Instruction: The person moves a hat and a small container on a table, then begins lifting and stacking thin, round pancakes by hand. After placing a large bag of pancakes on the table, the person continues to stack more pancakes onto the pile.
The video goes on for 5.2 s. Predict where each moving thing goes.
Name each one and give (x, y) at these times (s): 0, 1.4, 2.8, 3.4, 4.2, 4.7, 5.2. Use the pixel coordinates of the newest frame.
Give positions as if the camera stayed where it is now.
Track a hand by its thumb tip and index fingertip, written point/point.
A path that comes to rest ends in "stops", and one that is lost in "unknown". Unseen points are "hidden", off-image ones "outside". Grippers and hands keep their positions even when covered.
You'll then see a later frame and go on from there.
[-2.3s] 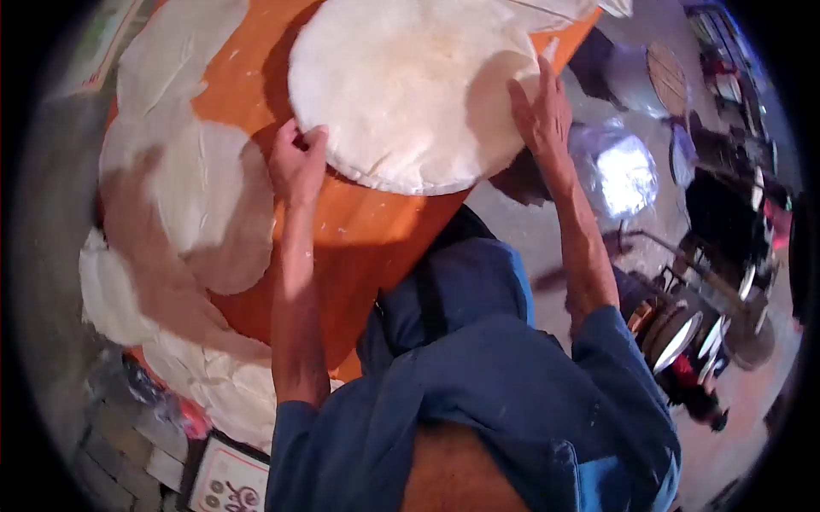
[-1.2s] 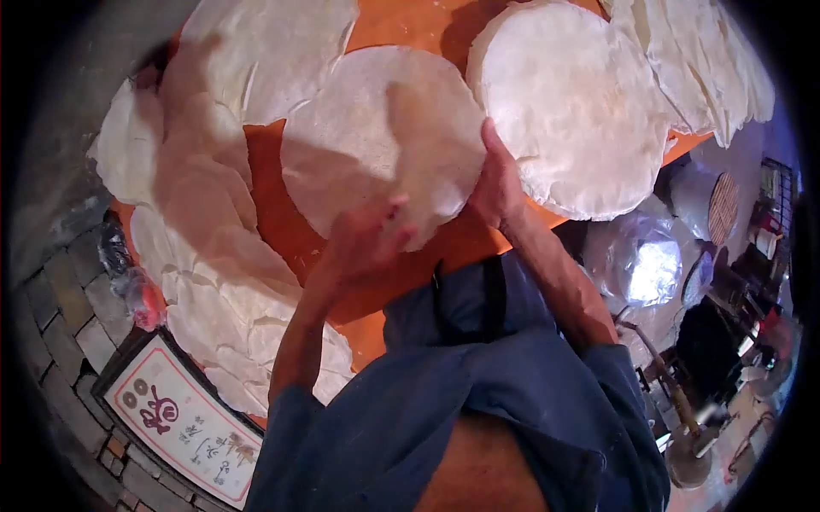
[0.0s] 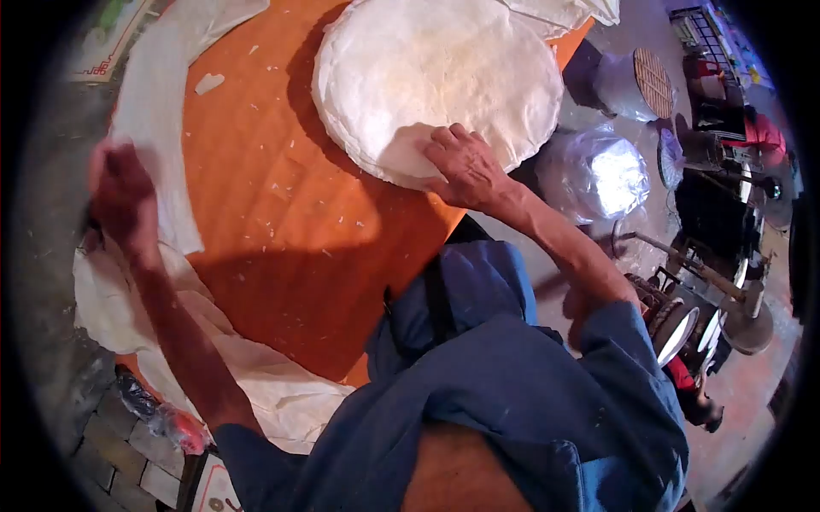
thick stack of round pancakes: (438, 84) (415, 91) (422, 82) stops
thin round pancake bunch: (173, 58) (173, 58) (180, 40) (248, 231) (258, 263) (254, 280) (255, 298)
left hand: (120, 145)/(119, 147) (330, 114)/(322, 108) (182, 79)/(184, 69) (301, 312)/(289, 292) (265, 325)/(275, 310) (255, 323)/(261, 301) (245, 336)/(246, 318)
right hand: (432, 176)/(422, 147) (524, 104)/(533, 83) (444, 117)/(454, 82) (409, 138)/(401, 112) (364, 258)/(346, 254) (328, 311)/(309, 300) (301, 241)/(293, 233)

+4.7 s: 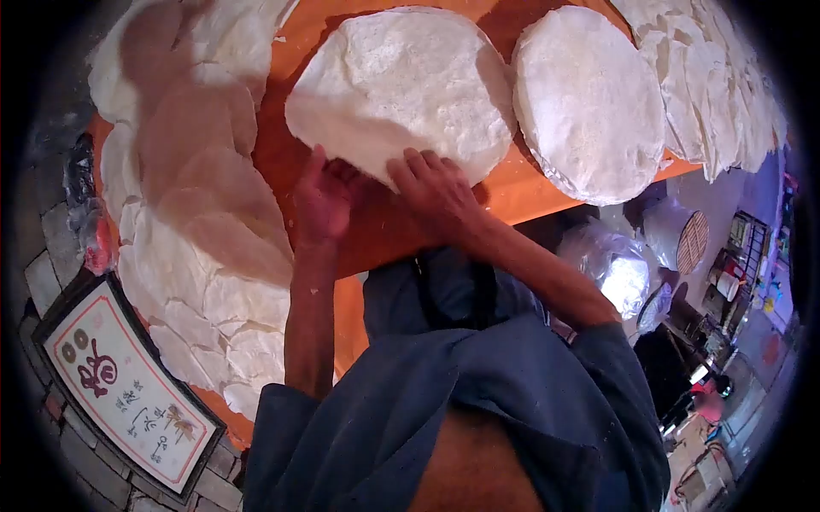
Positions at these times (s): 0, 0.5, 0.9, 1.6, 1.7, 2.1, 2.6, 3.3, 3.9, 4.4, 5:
thin round pancake bunch: (401, 100) (374, 119) (397, 133) (570, 98) (621, 102) (626, 112) hidden hidden hidden hidden hidden
left hand: (315, 152)/(336, 138) (273, 164)/(285, 149) (297, 168)/(293, 158) (322, 101)/(332, 89) (429, 48)/(427, 42) (549, 66)/(528, 56) (550, 60)/(529, 45) (561, 61)/(543, 48) (539, 63)/(513, 46) (539, 62)/(517, 47) (536, 66)/(509, 48)
right hand: (405, 198)/(398, 173) (471, 113)/(456, 103) (474, 126)/(482, 121) (603, 88)/(598, 103) (664, 114)/(653, 126) (659, 144)/(667, 152) (659, 150)/(658, 148) (669, 124)/(674, 120) (637, 74)/(646, 67) (641, 77)/(648, 70) (634, 72)/(642, 66)

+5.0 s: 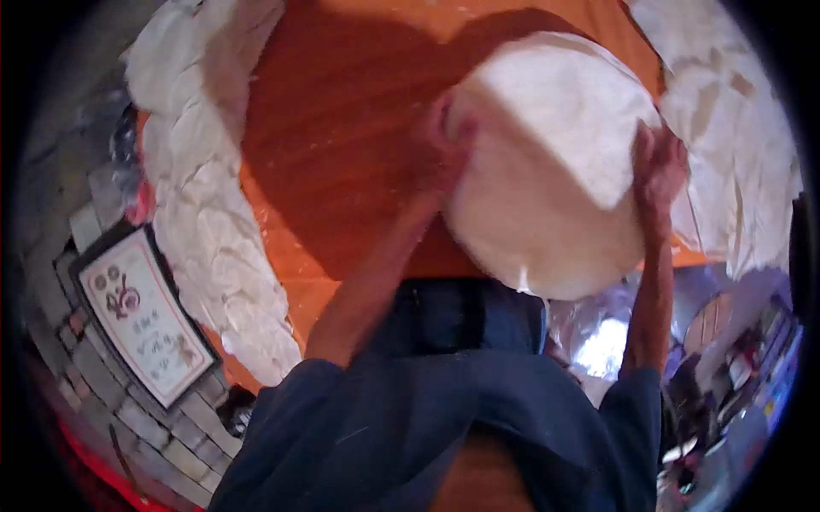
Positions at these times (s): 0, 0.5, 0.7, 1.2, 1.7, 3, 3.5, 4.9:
thick stack of round pancakes: (553, 166) (536, 176) (457, 178) stops
thin round pancake: hidden hidden hidden (241, 293) (249, 297) (201, 304) (173, 305) (251, 335)
left hand: (475, 119)/(449, 95) (357, 164)/(344, 148) (267, 256)/(257, 249) (282, 325)/(259, 318) (271, 328)/(266, 328) (247, 342)/(243, 343) (233, 347)/(234, 345) (277, 368)/(279, 365)
right hand: (642, 129)/(660, 120) (614, 136)/(620, 122) (317, 234)/(324, 229) (230, 258)/(233, 240) (254, 314)/(262, 302) (161, 313)/(159, 303) (144, 328)/(138, 318) (243, 310)/(242, 304)

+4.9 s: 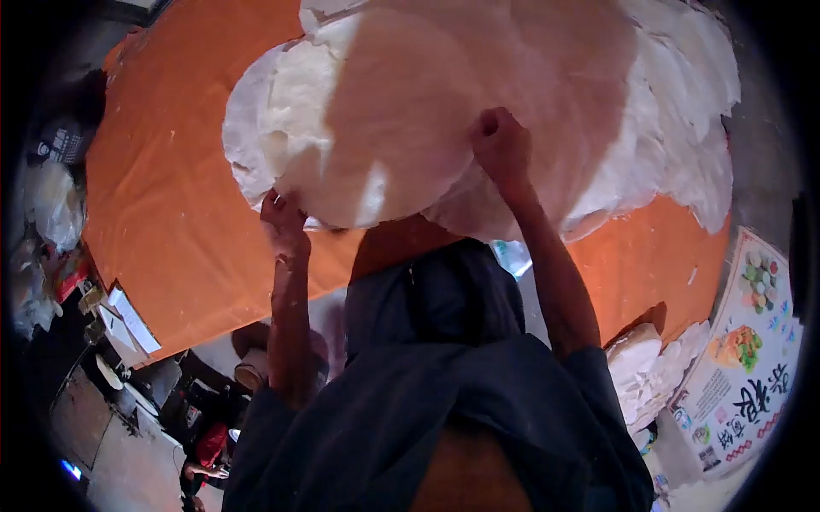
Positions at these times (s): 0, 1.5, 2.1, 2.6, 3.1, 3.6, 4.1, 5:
thin round pancake: hidden (418, 82) (477, 51) (246, 141) (312, 129) (308, 128) (332, 126) (334, 136)
thin round pancake: hidden hidden hidden hidden (421, 16) (421, 16) (427, 13) (216, 65)
left hand: (293, 189)/(287, 181) (342, 157)/(333, 153) (326, 192)/(324, 184) (237, 200)/(277, 173) (256, 205)/(260, 197) (259, 202)/(260, 187) (274, 197)/(272, 181) (271, 191)/(271, 177)
right hand: (475, 125)/(484, 122) (515, 87)/(529, 89) outside (312, 39)/(305, 27) (395, 141)/(412, 131) (374, 118)/(379, 115) (487, 36)/(501, 32) outside

